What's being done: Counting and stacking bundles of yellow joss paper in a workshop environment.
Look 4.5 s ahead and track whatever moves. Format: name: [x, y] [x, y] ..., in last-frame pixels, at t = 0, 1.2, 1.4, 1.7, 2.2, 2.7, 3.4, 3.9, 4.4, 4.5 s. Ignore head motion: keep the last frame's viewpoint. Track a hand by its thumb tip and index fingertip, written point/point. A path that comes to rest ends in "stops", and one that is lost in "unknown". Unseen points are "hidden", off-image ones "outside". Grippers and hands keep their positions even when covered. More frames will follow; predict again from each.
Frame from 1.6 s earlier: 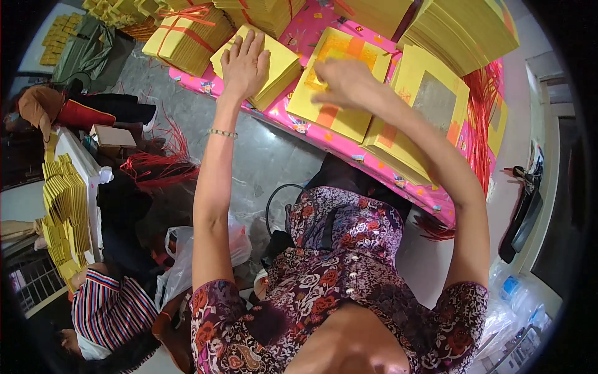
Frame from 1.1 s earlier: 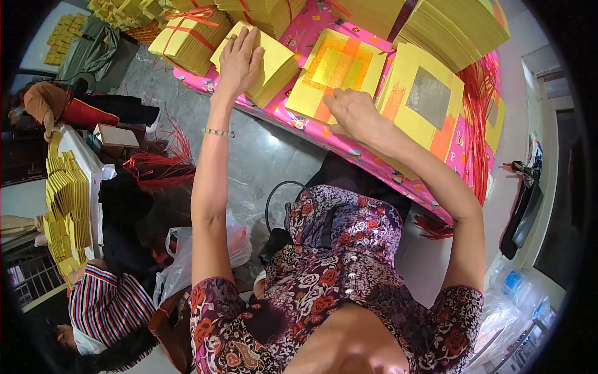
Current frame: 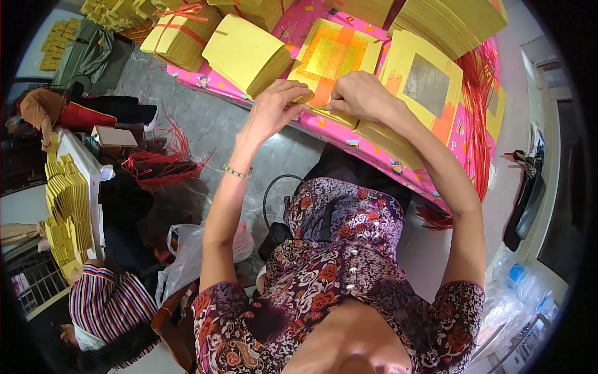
bundle of yellow gold-foil joss paper: [334, 64] [334, 63] [336, 60] [339, 57] [335, 57] [379, 72] [381, 77] [390, 81] [399, 88] [398, 89]
left hand: [304, 108]/[309, 93] [305, 107]/[307, 91] [313, 111]/[312, 87] [309, 92]/[321, 76] [314, 74]/[327, 63] [363, 83]/[334, 33] [371, 64]/[373, 43] [385, 70]/[382, 47] [392, 83]/[384, 51] [391, 85]/[383, 51]
right hand: [332, 106]/[340, 101] [333, 105]/[341, 101] [331, 100]/[344, 98] [329, 97]/[331, 82] [365, 63]/[390, 28] [390, 89]/[382, 61] [395, 78]/[389, 60] [401, 85]/[403, 61] [403, 101]/[416, 63] [402, 102]/[416, 64]

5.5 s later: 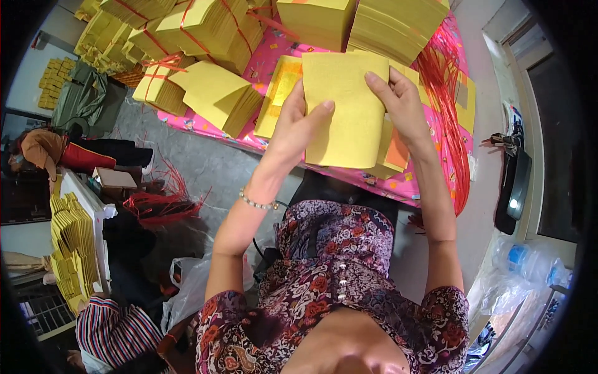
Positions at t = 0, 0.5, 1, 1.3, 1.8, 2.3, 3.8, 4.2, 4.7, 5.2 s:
bundle of yellow gold-foil joss paper: [345, 108] [334, 99] [323, 99] [318, 92] [313, 125] [272, 116] [202, 95] [200, 103] [208, 96] [211, 95]
left hand: [333, 102]/[328, 74] [325, 87]/[324, 72] [321, 92]/[316, 69] [314, 92]/[306, 69] [309, 124]/[303, 95] [282, 115]/[274, 93] [198, 98]/[199, 91] [196, 109]/[198, 102] [204, 99]/[202, 93] [208, 96]/[205, 92]
right hand: [369, 78]/[361, 73] [353, 90]/[350, 93] [356, 119]/[351, 117] [357, 126]/[352, 123] [355, 82]/[352, 91] [328, 117]/[330, 121] [253, 75]/[246, 71] [230, 81]/[226, 68] [235, 80]/[228, 69] [233, 76]/[235, 72]

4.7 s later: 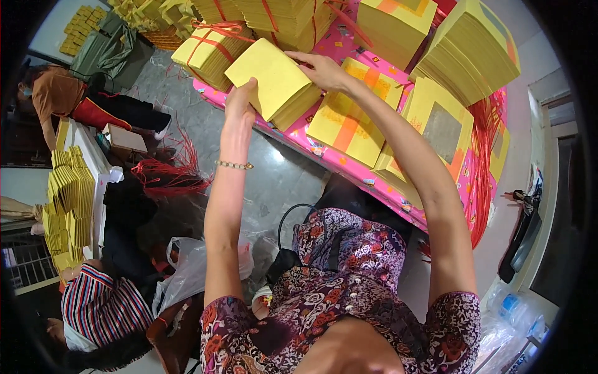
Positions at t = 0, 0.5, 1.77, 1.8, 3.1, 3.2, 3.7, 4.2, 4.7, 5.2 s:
bundle of yellow gold-foil joss paper: [268, 78] [272, 78] [283, 81] stops
bundle of yellow gold-foil joss paper: [354, 113] [354, 113] [354, 113] [354, 113] [354, 113] [354, 113] [358, 108] [361, 106] [361, 104] [363, 88]
left hand: [253, 78]/[250, 71] [257, 76]/[254, 70] [263, 82]/[242, 63] [264, 83]/[248, 64] [279, 79]/[283, 62] [279, 79]/[282, 61] [275, 78]/[278, 59] [323, 136]/[331, 122] [330, 145]/[336, 128] [324, 108]/[334, 94]
right hand: [293, 67]/[287, 53] [294, 63]/[294, 59] [293, 72]/[296, 67] [294, 72]/[296, 67] [349, 150]/[353, 135] [351, 151]/[358, 138] [351, 145]/[357, 139] [351, 144]/[355, 139] [352, 141]/[357, 138] [380, 111]/[393, 85]

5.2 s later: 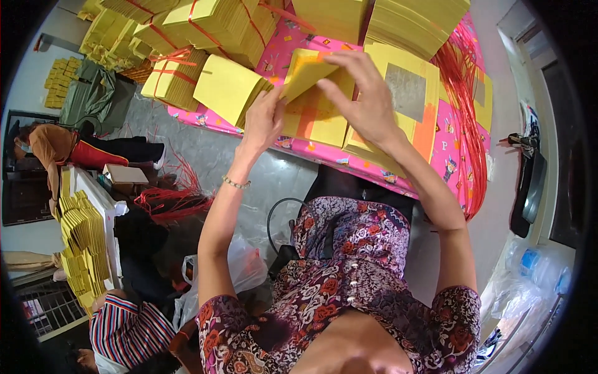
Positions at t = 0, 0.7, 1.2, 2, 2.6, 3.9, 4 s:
bundle of yellow gold-foil joss paper: [310, 73] [331, 85] [333, 93] [332, 92] [339, 98] [338, 109] [339, 110]
left hand: [281, 102]/[287, 87] [312, 106]/[302, 79] [322, 102]/[311, 71] [309, 72]/[316, 61] [323, 88]/[318, 69] [316, 103]/[313, 77] [316, 103]/[313, 76]
right hand: [323, 89]/[330, 60] [338, 105]/[329, 78] [344, 101]/[337, 80] [345, 90]/[337, 80] [345, 105]/[348, 78] [354, 107]/[354, 83] [355, 105]/[353, 83]

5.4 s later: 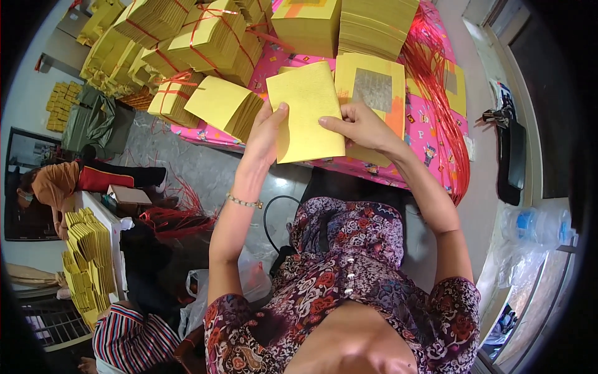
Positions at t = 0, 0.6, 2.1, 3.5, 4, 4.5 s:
bundle of yellow gold-foil joss paper: [306, 112] [285, 124] [185, 110] [219, 99] [220, 101] [226, 100]
left hand: [285, 103]/[290, 92] [262, 116]/[258, 98] [184, 125]/[187, 114] [215, 110]/[213, 106] [215, 111]/[202, 110] [224, 112]/[225, 98]
right hand: [321, 121]/[334, 136] [323, 142]/[331, 146] [245, 98]/[235, 91] [239, 88]/[236, 78] [239, 97]/[232, 83] [241, 100]/[234, 86]

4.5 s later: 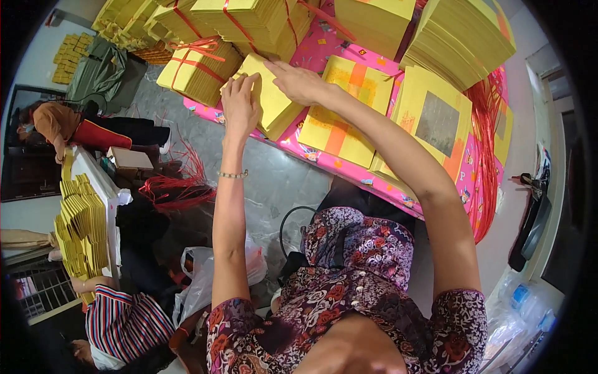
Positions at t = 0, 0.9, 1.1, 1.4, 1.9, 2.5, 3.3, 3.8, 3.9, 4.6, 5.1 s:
left hand: [251, 93]/[255, 75] [269, 81]/[260, 60] [357, 154]/[350, 103] [389, 178]/[376, 116] [390, 177]/[381, 114] [392, 175]/[402, 121] [397, 181]/[398, 122] [398, 180]/[388, 118] [399, 180]/[392, 119] [410, 181]/[419, 171] [414, 177]/[418, 169]
right hand: [275, 83]/[268, 62] [462, 108]/[463, 94] [465, 105]/[467, 93] [461, 95]/[457, 85] [449, 86]/[447, 81] [456, 96]/[454, 87] [469, 155]/[470, 138] [446, 181]/[455, 158] [450, 182]/[455, 158] [450, 188]/[449, 177] [442, 187]/[444, 179]

